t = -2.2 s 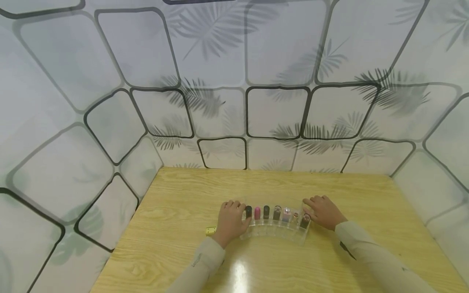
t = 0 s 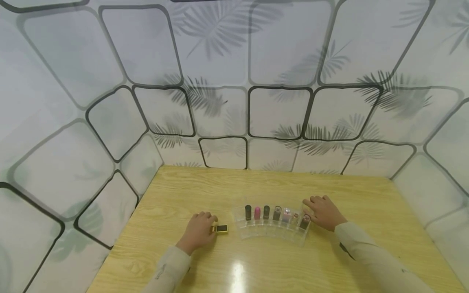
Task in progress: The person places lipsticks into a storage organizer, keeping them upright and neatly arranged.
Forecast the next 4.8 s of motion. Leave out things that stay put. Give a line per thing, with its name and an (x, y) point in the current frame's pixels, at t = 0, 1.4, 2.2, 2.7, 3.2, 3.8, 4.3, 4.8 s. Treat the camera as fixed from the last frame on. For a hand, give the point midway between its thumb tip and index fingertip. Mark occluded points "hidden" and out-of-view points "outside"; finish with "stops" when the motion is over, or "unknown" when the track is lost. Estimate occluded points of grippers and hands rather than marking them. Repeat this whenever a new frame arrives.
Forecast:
gold and black square lipstick: (220, 229) (223, 216) (225, 209) (230, 207) (236, 207) (240, 209) stops
left hand: (216, 227) (222, 219) (228, 209) (235, 208) (240, 209) (242, 210) stops

